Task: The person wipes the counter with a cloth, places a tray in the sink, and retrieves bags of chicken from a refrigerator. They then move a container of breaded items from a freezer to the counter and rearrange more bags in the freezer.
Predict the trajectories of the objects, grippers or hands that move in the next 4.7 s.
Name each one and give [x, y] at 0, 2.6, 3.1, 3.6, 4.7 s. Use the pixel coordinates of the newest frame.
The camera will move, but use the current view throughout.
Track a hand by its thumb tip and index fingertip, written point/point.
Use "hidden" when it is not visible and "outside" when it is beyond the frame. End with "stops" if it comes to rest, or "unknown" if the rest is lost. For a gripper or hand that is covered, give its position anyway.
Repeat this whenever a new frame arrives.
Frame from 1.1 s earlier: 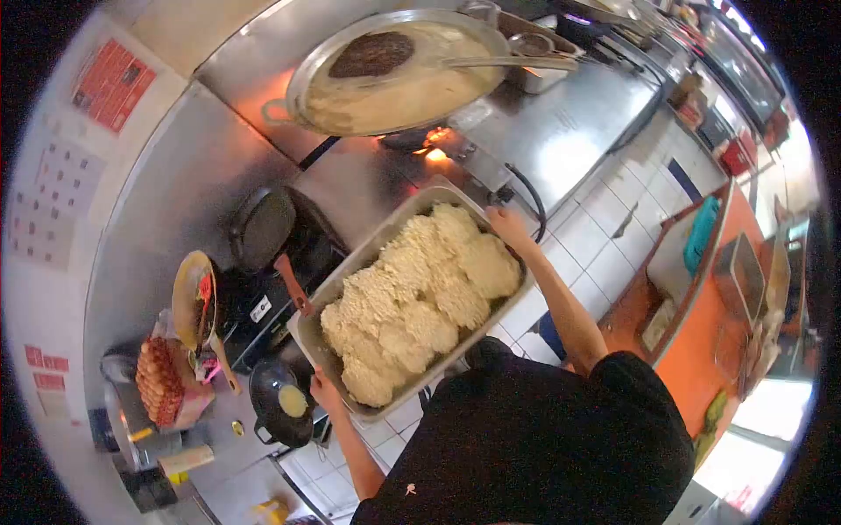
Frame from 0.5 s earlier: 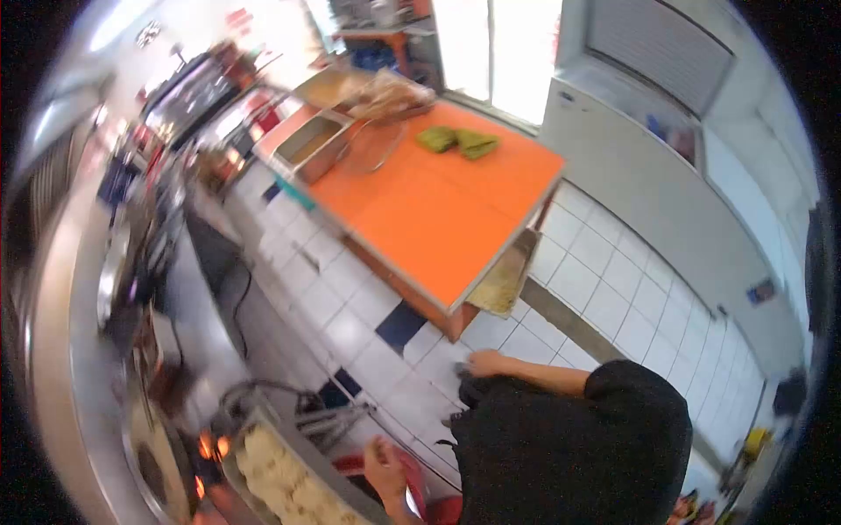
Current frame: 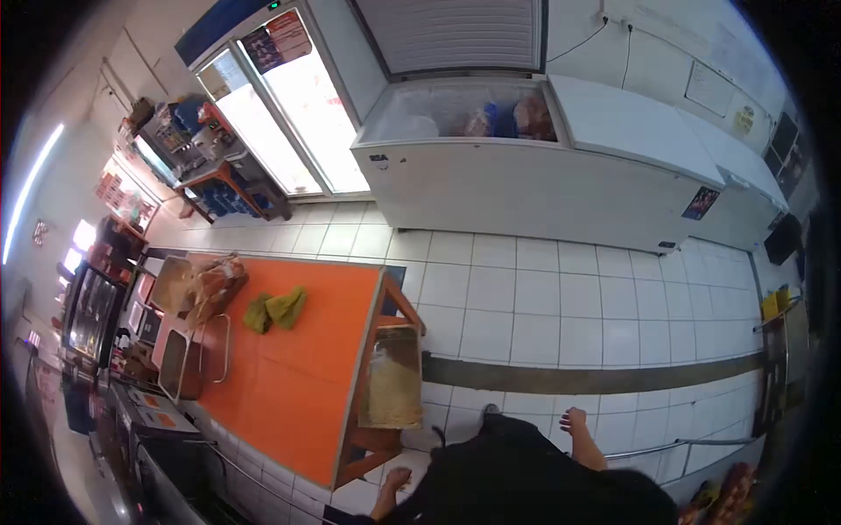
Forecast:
white chest freezer lid: [453, 34] hidden hidden hidden [425, 63]
white plastic bag: [415, 127] hidden [423, 83] [423, 83] hidden

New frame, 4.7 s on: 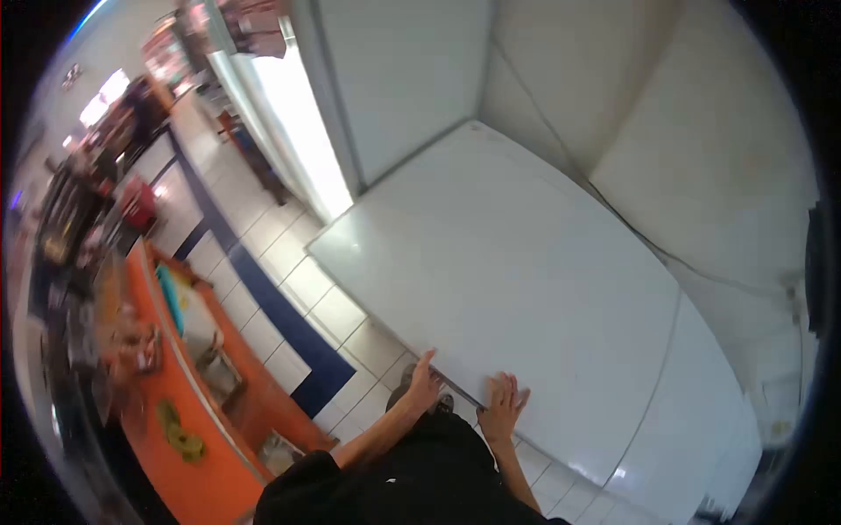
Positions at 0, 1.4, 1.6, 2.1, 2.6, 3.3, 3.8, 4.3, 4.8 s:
white chest freezer lid: [506, 289] hidden hidden hidden hidden [253, 521] hidden hidden hidden
green cloth: hidden [157, 442] [162, 446] [158, 407] [183, 486] [192, 497] stops
green cloth: hidden [142, 418] [142, 418] [158, 389] [180, 477] [195, 481] stops
left hand: [430, 353]/[436, 354] [164, 429]/[166, 433] [157, 441]/[164, 456] [157, 403]/[147, 408] [159, 477]/[155, 483] [161, 446]/[162, 450] [405, 518]/[406, 515] outside outside
right hand: [483, 409]/[493, 384] [295, 320]/[301, 321] [229, 285]/[234, 286] [178, 301]/[183, 302] [209, 316]/[215, 315] [155, 432]/[166, 443] [284, 523]/[290, 519] outside outside

